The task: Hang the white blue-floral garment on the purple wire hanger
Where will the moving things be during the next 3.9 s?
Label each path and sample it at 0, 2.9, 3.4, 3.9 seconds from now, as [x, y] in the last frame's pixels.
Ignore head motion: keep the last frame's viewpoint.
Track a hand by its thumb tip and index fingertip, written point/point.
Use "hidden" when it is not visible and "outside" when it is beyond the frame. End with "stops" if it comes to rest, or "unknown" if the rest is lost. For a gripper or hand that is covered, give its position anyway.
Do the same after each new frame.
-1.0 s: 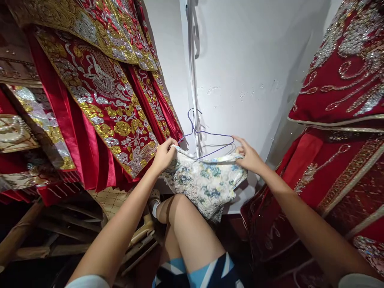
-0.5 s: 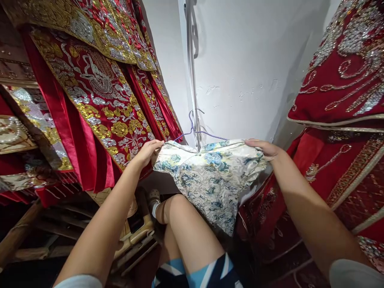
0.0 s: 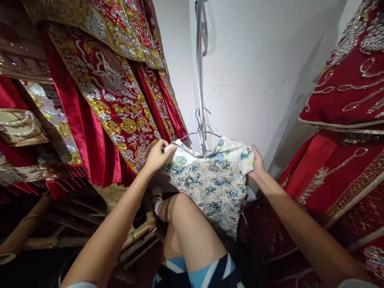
white blue-floral garment: [210, 181] [196, 178] [196, 178] [203, 172]
left hand: [175, 147]/[171, 148] [187, 193]/[187, 191] [183, 197]/[178, 196] [208, 197]/[208, 195]
right hand: [252, 142]/[239, 146] [202, 186]/[204, 195] [208, 192]/[210, 200] [208, 195]/[209, 202]

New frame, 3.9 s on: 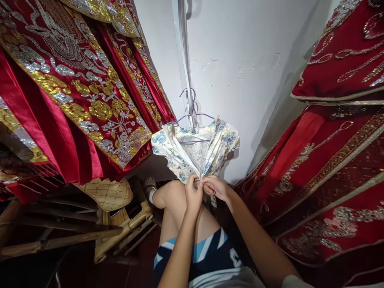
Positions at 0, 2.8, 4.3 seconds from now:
white blue-floral garment: [195, 158] [208, 169] [204, 166]
left hand: [201, 182]/[200, 180] [182, 175]/[175, 174] [174, 133]/[169, 143]
right hand: [201, 181]/[202, 187] [225, 141]/[219, 129] [226, 133]/[236, 114]

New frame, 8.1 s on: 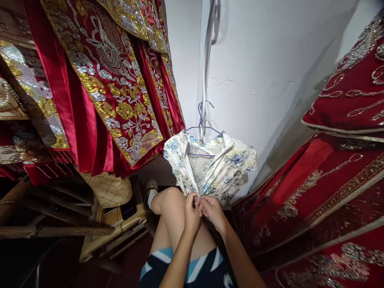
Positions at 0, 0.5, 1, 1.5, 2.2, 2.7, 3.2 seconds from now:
white blue-floral garment: [209, 170] [202, 172] [205, 172] [196, 165] [210, 202] [218, 200] [226, 198]
left hand: [200, 203]/[201, 199] [207, 200]/[209, 205] [203, 141]/[203, 143] [150, 156]/[157, 161] [228, 211]/[229, 216] [205, 170]/[218, 179] [186, 198]/[184, 193]
right hand: [200, 199]/[198, 205] [207, 133]/[205, 139] [204, 143]/[203, 150] [199, 198]/[198, 206] [212, 195]/[205, 207] unknown

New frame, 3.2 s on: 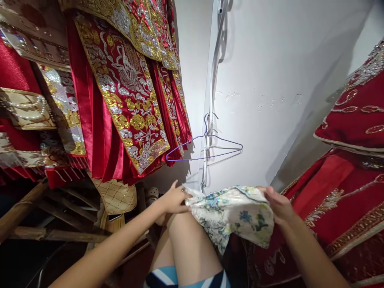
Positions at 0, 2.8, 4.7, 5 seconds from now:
white blue-floral garment: [233, 214] [218, 191] [218, 184] [213, 188]
left hand: [191, 210]/[188, 205] [171, 153]/[173, 156] unknown
right hand: [257, 191]/[256, 204] [259, 144]/[245, 146] [271, 150]/[268, 152] [262, 166]/[258, 165]

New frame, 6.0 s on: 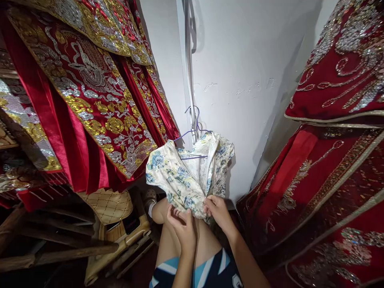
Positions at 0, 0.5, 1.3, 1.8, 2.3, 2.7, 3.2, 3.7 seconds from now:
white blue-floral garment: [189, 178] [200, 169] [202, 174] [195, 171] [210, 213] [216, 218] [207, 190] [201, 184]
left hand: [187, 208]/[174, 203] [203, 204]/[206, 204] [199, 143]/[201, 141] [153, 165]/[155, 168] unknown
right hand: [203, 199]/[205, 206] [203, 189]/[204, 194] [200, 144]/[201, 147] [207, 184]/[208, 188] [216, 195]/[213, 203] [209, 219]/[207, 212] [206, 149]/[201, 147] [204, 153]/[203, 152]

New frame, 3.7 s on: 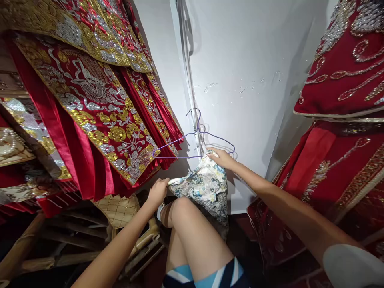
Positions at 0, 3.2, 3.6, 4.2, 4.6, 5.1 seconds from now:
white blue-floral garment: [207, 188] [197, 178] [196, 184] [202, 171] [205, 172] [203, 179]
right hand: [209, 155]/[207, 155] [219, 208]/[207, 210] [212, 202]/[214, 210] [213, 198]/[217, 210] [208, 203]/[210, 213] [200, 146]/[200, 153]

